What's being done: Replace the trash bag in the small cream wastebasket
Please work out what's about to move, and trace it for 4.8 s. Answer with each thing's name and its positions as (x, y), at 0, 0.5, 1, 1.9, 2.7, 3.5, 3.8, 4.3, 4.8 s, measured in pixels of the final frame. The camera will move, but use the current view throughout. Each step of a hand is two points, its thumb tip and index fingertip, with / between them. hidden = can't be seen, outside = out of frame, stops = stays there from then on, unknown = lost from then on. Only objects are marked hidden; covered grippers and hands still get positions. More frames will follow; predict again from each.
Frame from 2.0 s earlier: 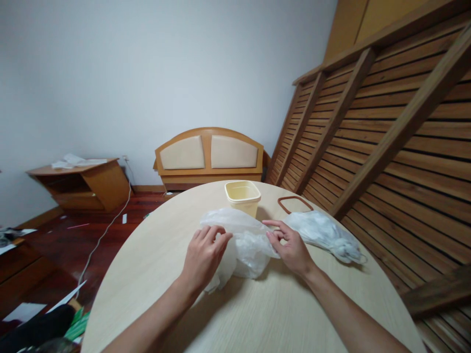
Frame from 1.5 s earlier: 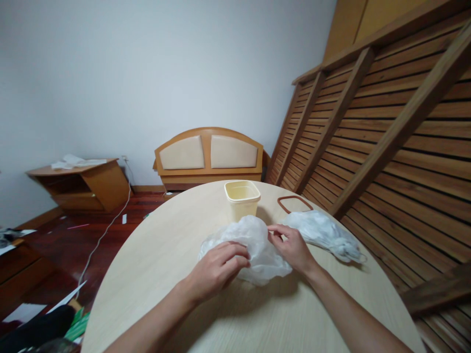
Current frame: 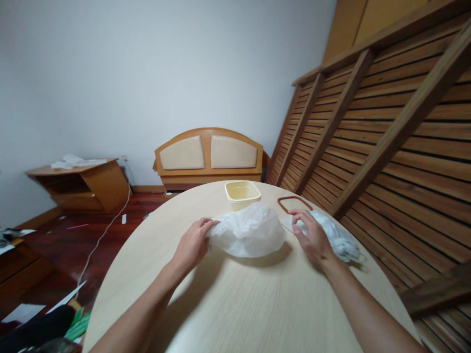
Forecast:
thin white plastic trash bag: (247, 232) (244, 245) (242, 249) (246, 256) (234, 227) (221, 181) (220, 184) (225, 204) (231, 217)
small cream wastebasket: (242, 195) (242, 195) (242, 195) (242, 195) (242, 195) (243, 206) (243, 209) (238, 233) (242, 238)
left hand: (203, 239)/(220, 224) (213, 250)/(229, 245) (233, 267)/(232, 228) (218, 271)/(237, 252) (217, 230)/(225, 216) (210, 179)/(211, 172) (204, 177)/(206, 183) (214, 184)/(211, 199) (241, 200)/(235, 191)
right hand: (293, 227)/(293, 225) (250, 262)/(247, 227) (249, 266)/(246, 228) (256, 273)/(250, 239) (262, 235)/(253, 212) (244, 201)/(246, 189) (249, 205)/(248, 202) (251, 226)/(252, 219) (246, 210)/(240, 209)

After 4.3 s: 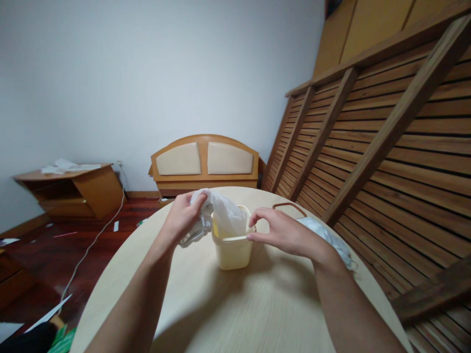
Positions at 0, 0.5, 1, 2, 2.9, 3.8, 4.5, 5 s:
thin white plastic trash bag: (221, 212) (226, 225) (231, 214) (248, 218) (242, 220) (239, 228) (243, 237) (239, 236)
left hand: (210, 193)/(207, 207) (236, 209)/(230, 199) (235, 213)/(228, 197) (225, 215)/(224, 215) (210, 191)/(206, 179) (201, 203)/(198, 201) (228, 233)/(200, 203) (234, 255)/(215, 220)
right hand: (246, 234)/(247, 227) (241, 218)/(235, 217) (243, 231)/(236, 197) (265, 196)/(274, 209) (275, 185)/(280, 185) (267, 209)/(267, 210) (274, 204)/(263, 199) (244, 254)/(248, 223)

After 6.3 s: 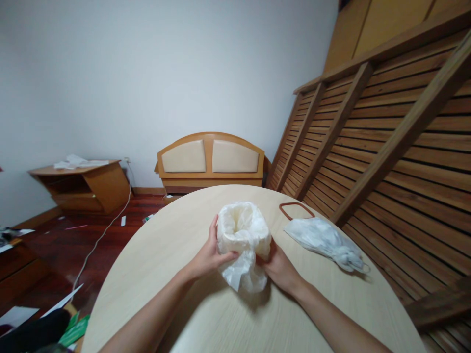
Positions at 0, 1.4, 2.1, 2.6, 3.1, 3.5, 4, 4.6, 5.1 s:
thin white plastic trash bag: (244, 242) (248, 250) (245, 252) (255, 260) (257, 258) (247, 248) (235, 238) (236, 237) (236, 234)
small cream wastebasket: (242, 241) (245, 245) (241, 244) (251, 254) (253, 255) (242, 245) (233, 241) stops
left hand: (239, 253)/(218, 213) (240, 261)/(214, 214) (229, 241)/(232, 236) (243, 269)/(248, 266) (246, 273)/(251, 273) (242, 257)/(243, 253) (235, 243)/(234, 238) (230, 245)/(237, 238) (236, 251)/(247, 243)
right hand: (250, 257)/(253, 229) (275, 241)/(267, 233) (264, 248)/(261, 247) (267, 247)/(262, 234) (275, 237)/(270, 235) (265, 262)/(271, 258) (249, 255)/(255, 254) (254, 251)/(253, 254) (254, 249)/(255, 251)

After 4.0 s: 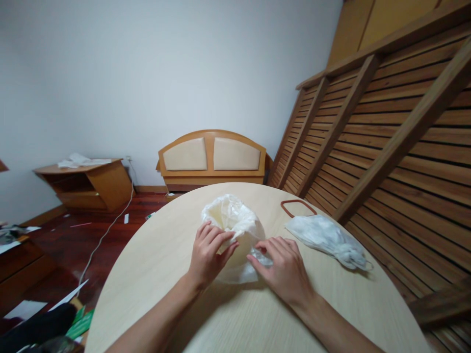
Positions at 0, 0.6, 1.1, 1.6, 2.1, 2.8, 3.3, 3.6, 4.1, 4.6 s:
thin white plastic trash bag: (235, 235) (236, 234) (237, 231) (233, 230) (234, 235) (236, 237) (236, 240) (237, 240) (251, 249) (256, 253)
small cream wastebasket: (233, 238) (234, 239) (235, 239) (234, 238) (233, 238) (234, 239) (234, 240) (235, 240) (249, 250) (252, 252)
left hand: (235, 240)/(234, 236) (231, 242)/(238, 235) (236, 248)/(247, 240) (238, 248)/(248, 241) (233, 242)/(240, 234) (232, 250)/(236, 251) (232, 241)/(215, 208) (233, 242)/(222, 218) (244, 271)/(239, 242) (242, 273)/(237, 239)
right hand: (250, 253)/(256, 251) (255, 248)/(254, 251) (255, 246)/(256, 248) (256, 242)/(255, 249) (257, 256)/(256, 259) (259, 248)/(258, 232) (258, 251)/(254, 228) (263, 246)/(256, 238) (259, 203)/(251, 198) (256, 221)/(255, 221)

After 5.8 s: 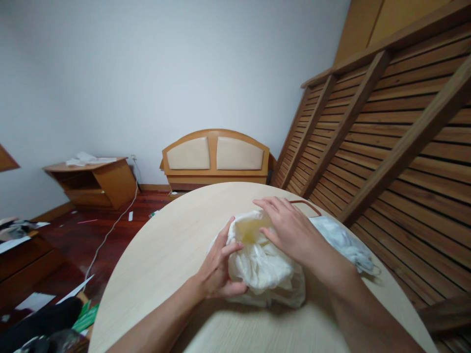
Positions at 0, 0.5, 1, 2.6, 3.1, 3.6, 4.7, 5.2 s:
thin white plastic trash bag: (261, 260) (252, 245) (251, 242) (249, 238) (252, 242) (247, 240) (247, 250) (243, 245)
small cream wastebasket: (258, 258) (251, 250) (250, 247) (247, 243) (250, 245) (246, 243) (247, 253) (242, 246)
left hand: (248, 281)/(245, 246) (247, 275)/(239, 241) (247, 272)/(236, 240) (238, 259)/(244, 256) (240, 269)/(245, 265) (238, 255)/(239, 251) (229, 236)/(232, 230) (218, 226)/(219, 227)

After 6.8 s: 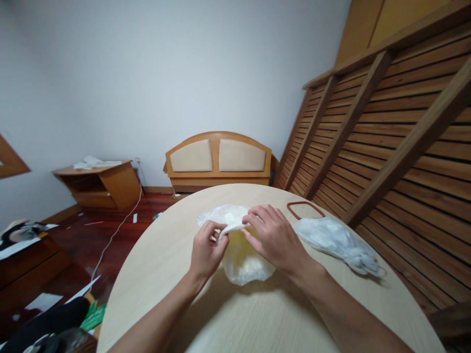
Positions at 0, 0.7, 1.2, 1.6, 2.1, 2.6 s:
thin white plastic trash bag: (240, 242) (246, 234) (247, 232) (242, 226) (246, 234) (246, 244)
small cream wastebasket: (244, 249) (242, 238) (243, 235) (239, 227) (244, 237) (244, 243)
left hand: (225, 234)/(228, 231) (221, 233)/(221, 227) (223, 236)/(223, 226) (220, 229)/(217, 221) (237, 247)/(240, 244) (237, 244)/(238, 241)
right hand: (245, 228)/(244, 223) (223, 278)/(239, 256) (223, 273)/(235, 246) (242, 247)/(240, 248) (258, 256)/(252, 259) (249, 265)/(250, 205)

